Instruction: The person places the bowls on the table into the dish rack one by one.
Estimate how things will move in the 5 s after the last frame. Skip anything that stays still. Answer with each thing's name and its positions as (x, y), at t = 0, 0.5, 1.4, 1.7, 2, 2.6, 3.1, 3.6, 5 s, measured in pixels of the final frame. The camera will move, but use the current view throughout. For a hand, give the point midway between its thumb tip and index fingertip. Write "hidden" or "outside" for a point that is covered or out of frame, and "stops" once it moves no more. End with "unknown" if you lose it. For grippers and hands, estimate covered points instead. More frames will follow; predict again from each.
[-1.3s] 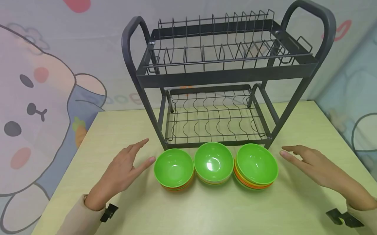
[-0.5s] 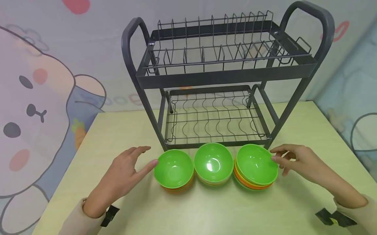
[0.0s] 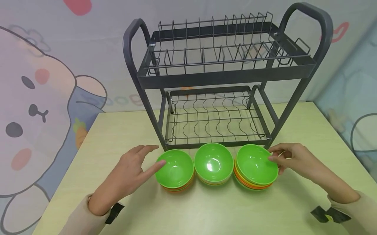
green plastic bowl: (257, 164) (257, 165) (257, 164) (257, 164) (258, 163) (260, 162) (259, 160) (257, 158) (247, 139)
left hand: (162, 152) (170, 153) (197, 151) (203, 152) (209, 154) (219, 151) (226, 149) (234, 150) (228, 137)
right hand: (262, 153) (260, 153) (262, 152) (262, 152) (262, 151) (264, 149) (264, 147) (261, 145) (286, 114)

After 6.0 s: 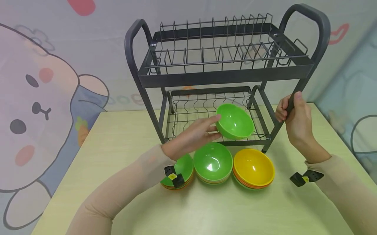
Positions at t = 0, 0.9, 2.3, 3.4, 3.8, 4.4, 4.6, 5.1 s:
green plastic bowl: (235, 122) (238, 110) (233, 99) stops
left hand: (220, 119) (225, 108) (225, 95) (226, 91) (226, 91) (227, 91) (228, 90) (231, 90)

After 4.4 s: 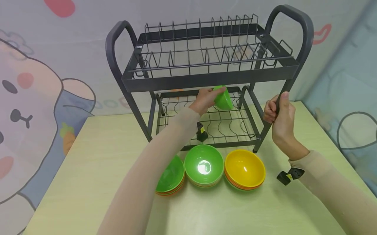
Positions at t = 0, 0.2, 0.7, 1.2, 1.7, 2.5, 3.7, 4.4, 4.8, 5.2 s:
left hand: (217, 92) (218, 91) (221, 91) (224, 93) (225, 93) (227, 93) (227, 96) (221, 91) (221, 96) (228, 100)
right hand: (272, 103) (272, 103) (273, 103) (273, 103) (273, 104) (272, 103) (269, 105) (266, 106) (271, 106) (272, 121)

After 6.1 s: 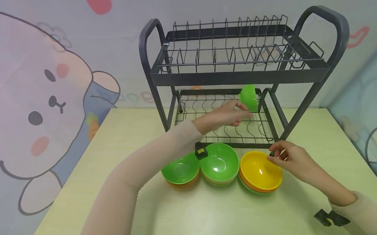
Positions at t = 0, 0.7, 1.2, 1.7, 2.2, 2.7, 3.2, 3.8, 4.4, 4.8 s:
yellow plastic bowl: (261, 171) (261, 171) (261, 170) (262, 170) (262, 170) (263, 168) (264, 166) (268, 154) (266, 148) (264, 147)
left hand: (245, 113) (240, 117) (240, 119) (239, 119) (239, 119) (239, 121) (238, 125) (238, 132) (243, 141) (242, 140)
right hand: (262, 153) (260, 156) (260, 156) (260, 156) (260, 155) (262, 152) (264, 149) (269, 140) (268, 135) (267, 134)

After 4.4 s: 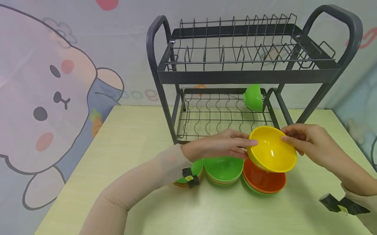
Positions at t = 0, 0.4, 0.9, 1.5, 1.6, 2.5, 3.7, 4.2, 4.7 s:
yellow plastic bowl: (272, 149) (270, 148) (266, 145) (258, 134) (255, 132) (242, 118) (234, 107) (232, 103) (232, 101)
left hand: (248, 141) (247, 141) (245, 139) (240, 129) (238, 127) (229, 117) (225, 103) (225, 99) (226, 97)
right hand: (274, 136) (273, 135) (274, 132) (289, 132) (294, 130) (290, 109) (305, 103) stops

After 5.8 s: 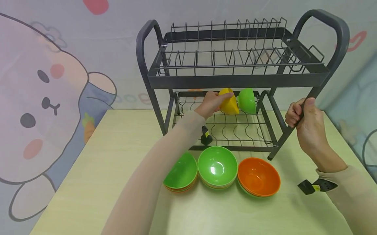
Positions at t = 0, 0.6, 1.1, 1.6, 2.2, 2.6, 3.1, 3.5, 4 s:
yellow plastic bowl: (229, 102) (231, 102) (233, 102) (235, 102) stops
left hand: (224, 97) (228, 97) (230, 97) (231, 97) (234, 97) (232, 95) (232, 95) (229, 95) (227, 93)

